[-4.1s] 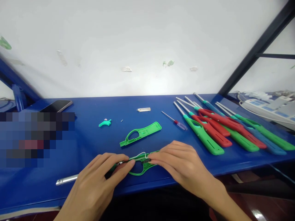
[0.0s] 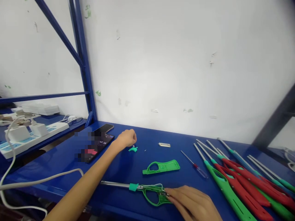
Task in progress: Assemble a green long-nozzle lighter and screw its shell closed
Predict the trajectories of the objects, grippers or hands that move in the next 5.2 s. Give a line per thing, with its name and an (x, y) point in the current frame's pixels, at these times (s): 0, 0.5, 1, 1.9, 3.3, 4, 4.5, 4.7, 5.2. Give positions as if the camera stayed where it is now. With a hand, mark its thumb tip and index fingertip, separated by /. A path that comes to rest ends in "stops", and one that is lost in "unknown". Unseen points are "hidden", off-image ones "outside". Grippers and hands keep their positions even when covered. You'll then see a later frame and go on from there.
green lighter body with metal nozzle: (150, 190) (151, 188) (152, 186) (154, 185) (160, 186) (162, 185) (164, 184) (164, 184) (166, 184)
teal plastic trigger: (133, 149) (133, 149) (133, 149) (135, 149) (155, 189) (156, 191) (160, 192) stops
left hand: (140, 139)/(137, 134) (145, 130)/(144, 127) (135, 145)/(136, 142) (136, 148)/(138, 144) (140, 182)/(160, 183) (148, 187)/(157, 191) (153, 187)/(162, 191) (152, 187)/(162, 191) (155, 187)/(163, 190)

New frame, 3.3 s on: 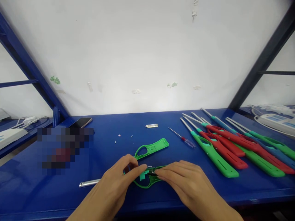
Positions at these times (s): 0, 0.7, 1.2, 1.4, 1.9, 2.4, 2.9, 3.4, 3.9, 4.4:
green lighter body with metal nozzle: (147, 172) (149, 170) (150, 170) (151, 169) (153, 169) stops
teal plastic trigger: (143, 175) (145, 177) (148, 177) (149, 177) (150, 177) (151, 177) (153, 178) (152, 177) (152, 175) (153, 174)
left hand: (125, 174)/(147, 169) (135, 176)/(146, 176) (139, 175)/(150, 176) (139, 176)/(150, 176) (141, 175)/(151, 175) (143, 173)/(151, 176) (144, 174)/(150, 178) (143, 175)/(151, 174) (143, 172)/(154, 170) (137, 168)/(152, 169)
right hand: (167, 171)/(154, 175) (162, 176)/(155, 177) (163, 177)/(155, 177) (163, 178)/(155, 178) (163, 175)/(156, 176) (164, 176)/(157, 177) (161, 176)/(157, 178) (160, 174)/(158, 174) (159, 178)/(158, 176) (161, 174)/(157, 174)

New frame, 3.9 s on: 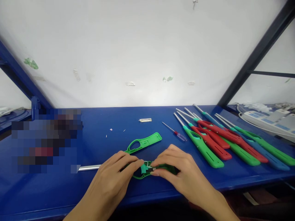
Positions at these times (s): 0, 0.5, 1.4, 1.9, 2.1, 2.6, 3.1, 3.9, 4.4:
left hand: (135, 165)/(146, 163) (129, 162)/(145, 162) (139, 168)/(147, 164) (140, 169)/(148, 169) (140, 170)/(146, 173) (140, 168)/(145, 169) (138, 167)/(146, 166) (140, 170)/(149, 169) (137, 168)/(147, 166)
right hand: (151, 171)/(150, 169) (153, 167)/(149, 167) (153, 167)/(148, 167) (154, 170)/(148, 169) (154, 172)/(148, 169) (156, 177)/(145, 168) (158, 173)/(151, 170) (156, 176)/(152, 174) (158, 173)/(151, 169)

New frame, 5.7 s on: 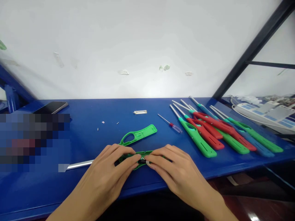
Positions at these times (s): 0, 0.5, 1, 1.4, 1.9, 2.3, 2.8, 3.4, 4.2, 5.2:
left hand: (130, 164)/(141, 159) (134, 165)/(141, 160) (133, 166)/(140, 164) (134, 165)/(141, 164) (135, 166)/(141, 161) (137, 167)/(141, 165) (133, 166)/(144, 167) (129, 165)/(140, 166) (125, 165)/(141, 161) (132, 164)/(141, 157)

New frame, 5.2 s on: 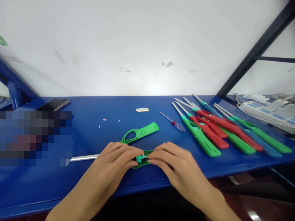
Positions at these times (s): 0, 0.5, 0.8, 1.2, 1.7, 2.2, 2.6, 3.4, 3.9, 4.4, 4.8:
green lighter body with metal nozzle: (145, 153) (145, 153) (144, 153) (142, 154) (141, 154) (140, 154) (143, 153) (135, 156) (132, 156) stops
left hand: (134, 160)/(143, 154) (134, 160)/(144, 150) (135, 158)/(145, 153) (133, 161)/(146, 162) (135, 170)/(149, 161) (134, 165)/(146, 159) (137, 166)/(141, 152) (120, 158)/(136, 158) (121, 153)/(131, 152) (118, 158)/(121, 156) (120, 157)/(119, 166)
right hand: (152, 157)/(147, 161) (153, 160)/(146, 161) (151, 167)/(147, 159) (149, 168)/(147, 158) (148, 170)/(147, 161) (151, 167)/(147, 161) (164, 159)/(151, 154) (155, 160)/(151, 157) (157, 158)/(151, 155) (156, 158)/(151, 156) (156, 159)/(152, 158)

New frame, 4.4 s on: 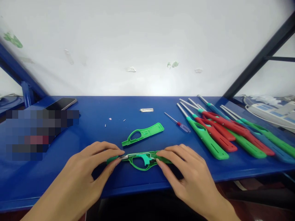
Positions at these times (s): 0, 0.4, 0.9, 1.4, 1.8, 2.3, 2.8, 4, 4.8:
clear gas reservoir: (147, 110) (147, 110) (147, 110) (147, 110) (147, 110) (147, 110) (147, 110) (173, 106) (171, 163)
tiny white plastic piece: (110, 118) (110, 118) (110, 118) (110, 118) (110, 118) (110, 118) (110, 118) hidden (132, 117)
left hand: (124, 157)/(126, 156) (126, 156)/(125, 165) (123, 159)/(127, 162) (122, 162)/(128, 159) (128, 152)/(137, 153) (125, 154)/(136, 156) (128, 154)/(139, 151) (113, 121)/(112, 114) (129, 120)/(127, 116)
right hand: (161, 159)/(156, 157) (161, 159)/(157, 158) (162, 159)/(158, 159) (158, 164)/(150, 153) (158, 165)/(151, 155) (158, 165)/(149, 156) (159, 141)/(153, 141) (179, 111)/(173, 112) (173, 170)/(172, 179)

